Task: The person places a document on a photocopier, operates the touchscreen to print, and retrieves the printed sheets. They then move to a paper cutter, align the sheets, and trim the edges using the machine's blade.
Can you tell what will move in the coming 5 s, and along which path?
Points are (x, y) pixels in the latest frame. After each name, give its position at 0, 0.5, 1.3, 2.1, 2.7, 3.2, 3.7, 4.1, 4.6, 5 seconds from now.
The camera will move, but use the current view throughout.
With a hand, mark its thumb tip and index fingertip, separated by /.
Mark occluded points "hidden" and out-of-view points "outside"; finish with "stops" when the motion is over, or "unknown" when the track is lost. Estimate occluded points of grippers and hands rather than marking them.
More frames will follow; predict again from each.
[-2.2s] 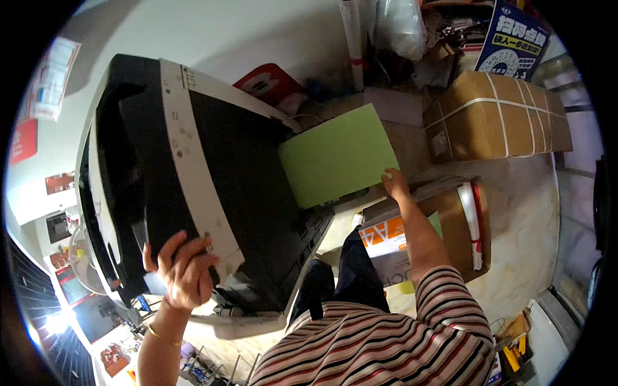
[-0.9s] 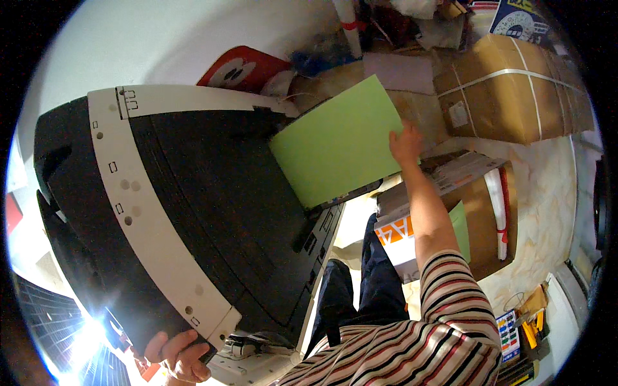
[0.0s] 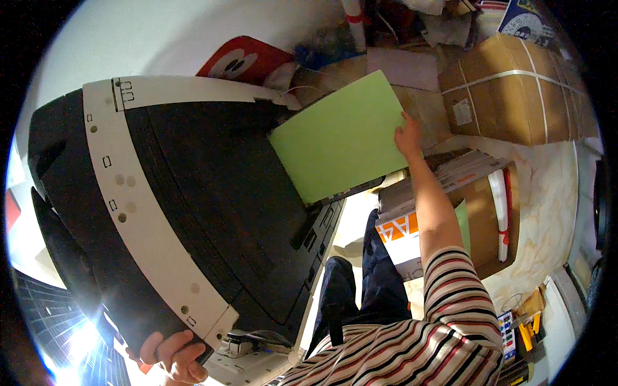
large green cover sheet: (339, 138) (342, 140) (314, 154) hidden hidden hidden hidden hidden (235, 233) (238, 222)
left hand: (194, 360)/(192, 353) (199, 364)/(199, 357) (199, 369)/(203, 363) (218, 351)/(216, 339) (163, 362)/(154, 362) (202, 265)/(204, 256) (209, 243)/(220, 225) (213, 236)/(228, 221) (221, 232)/(229, 233) (235, 220)/(241, 218)
right hand: (397, 128)/(403, 113) (372, 140)/(375, 129) (353, 146)/(348, 139) (333, 152)/(334, 142) (399, 182)/(396, 185) (374, 256)/(371, 254) (369, 308)/(370, 308) (362, 307)/(364, 302) (366, 309)/(368, 306) (372, 306)/(373, 303)

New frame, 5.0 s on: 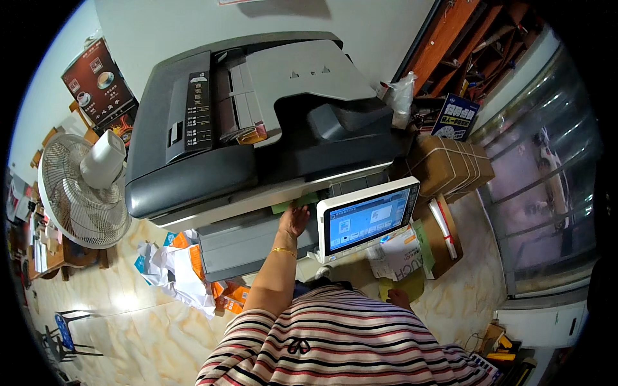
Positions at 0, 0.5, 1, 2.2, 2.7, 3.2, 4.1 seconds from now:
large green cover sheet: (294, 204) (282, 208) (276, 208) (255, 205) (205, 242) (200, 273) (298, 355)
photocopier lid with document feeder: (261, 122) (261, 122) (247, 113) (253, 50) stops
white printed title sheet: hidden hidden hidden (227, 146) (231, 162) (322, 269) (410, 248)
small green printed cover sheet: (424, 246) (424, 246) (424, 246) (424, 246) (424, 246) (424, 246) (417, 227)
left hand: (293, 200)/(299, 200) (296, 199)/(302, 198) (287, 201)/(293, 201) (242, 208)/(247, 203) (211, 238)/(217, 233) (188, 300)/(182, 294) (287, 383)/(287, 377)
right hand: (389, 291)/(388, 293) (433, 205)/(429, 201) (305, 180)/(292, 152) (262, 193)/(253, 151) (245, 208)/(246, 205) (356, 273)/(355, 267) (419, 263)/(416, 265)

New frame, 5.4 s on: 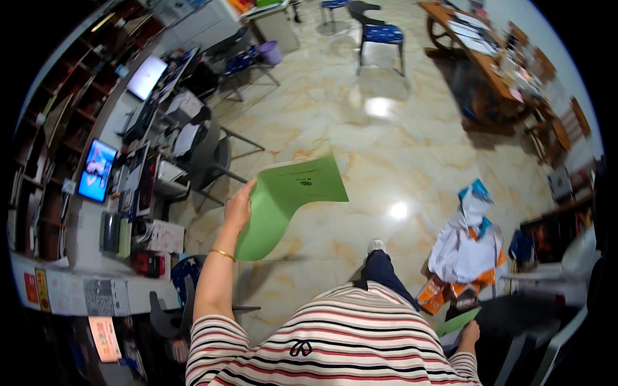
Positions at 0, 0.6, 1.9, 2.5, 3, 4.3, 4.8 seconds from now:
large green cover sheet: (285, 198) (254, 117) outside outside outside outside outside
white printed title sheet: (450, 340) (364, 101) outside outside outside outside outside
small green printed cover sheet: (458, 321) (381, 68) hidden hidden outside outside outside
left hand: (250, 203)/(254, 182) (224, 109)/(228, 104) outside outside outside outside outside
right hand: (469, 325)/(468, 326) (380, 79)/(376, 76) outside outside outside outside outside

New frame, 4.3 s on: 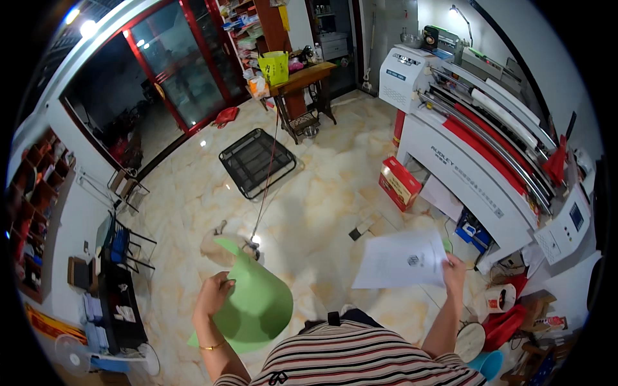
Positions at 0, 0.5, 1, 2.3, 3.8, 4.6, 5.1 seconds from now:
large green cover sheet: (251, 301) (277, 151) (338, 58) (390, 46) (432, 46) (424, 44) (434, 47)
white printed title sheet: (401, 261) (348, 118) (331, 82) (400, 49) (432, 47) (429, 46) (427, 45)
small green printed cover sheet: (446, 245) (311, 118) (357, 92) (437, 61) (449, 67) (418, 67) (417, 66)
left hand: (231, 284)/(230, 273) (271, 141)/(276, 137) (308, 63)/(312, 70) (386, 39)/(387, 43) (424, 41)/(425, 44) (429, 43)/(428, 45) (429, 44)/(428, 45)
right hand: (444, 263)/(443, 254) (375, 116)/(373, 113) (359, 83)/(359, 83) (426, 48)/(430, 47) (450, 54)/(450, 53) (425, 58)/(425, 59) (420, 56)/(420, 57)

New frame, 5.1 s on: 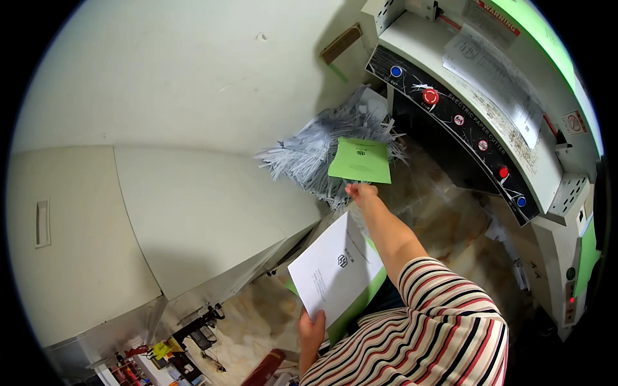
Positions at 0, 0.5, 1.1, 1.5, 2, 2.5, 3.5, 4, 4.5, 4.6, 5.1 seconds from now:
large green cover sheet: (355, 304) (333, 306) (369, 234) (385, 232) (407, 200) (443, 173) (529, 346) (573, 319) hidden (585, 278) (586, 272)
white printed title sheet: (334, 268) (346, 259) (462, 106) (479, 95) (488, 90) (508, 97) stops
small green printed cover sheet: (360, 161) (391, 143) (391, 143) (391, 143) (391, 143) (391, 143) (391, 143) (391, 143) hidden hidden hidden
left hand: (322, 312)/(319, 305) (315, 296)/(311, 285) (328, 275)/(323, 252) (339, 265)/(336, 242) (359, 223)/(365, 199) (392, 203)/(414, 194) (544, 369)/(547, 370) (572, 297)/(580, 300) (581, 252)/(592, 242) (582, 248)/(596, 234) unknown
right hand: (352, 185)/(353, 182) (388, 242)/(375, 229) (503, 138)/(500, 134) (522, 118)/(524, 114) (526, 121)/(541, 123) (527, 144)/(532, 139) (515, 376)/(522, 373) (545, 356)/(547, 356) unknown

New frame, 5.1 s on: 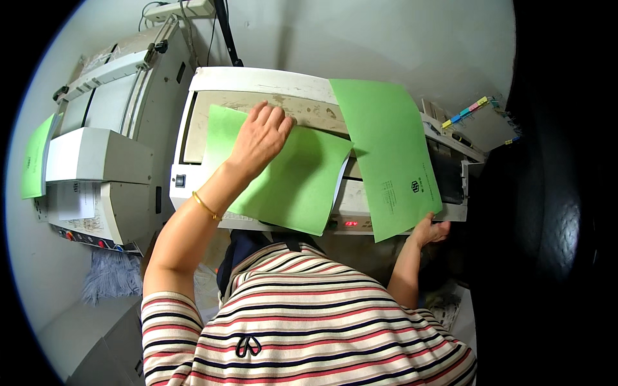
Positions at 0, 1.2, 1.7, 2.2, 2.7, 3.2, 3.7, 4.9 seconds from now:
green-covered bound book: (277, 172) (263, 194) (255, 201) (250, 199) (255, 198) (259, 204) (266, 201) (262, 196)
left hand: (282, 140)/(289, 122) (231, 286)/(241, 280) (207, 201)/(210, 214) (213, 227)/(224, 239) (219, 224)/(227, 232) (231, 202)/(238, 189) (323, 193)/(338, 184) (184, 271)/(158, 263)
right hand: (431, 210)/(443, 212) (287, 178)/(280, 159) (237, 185)/(214, 180) (234, 183)/(209, 181) (234, 184)/(209, 181) (309, 224)/(328, 209) (316, 232)/(312, 248) (293, 242)/(325, 223)

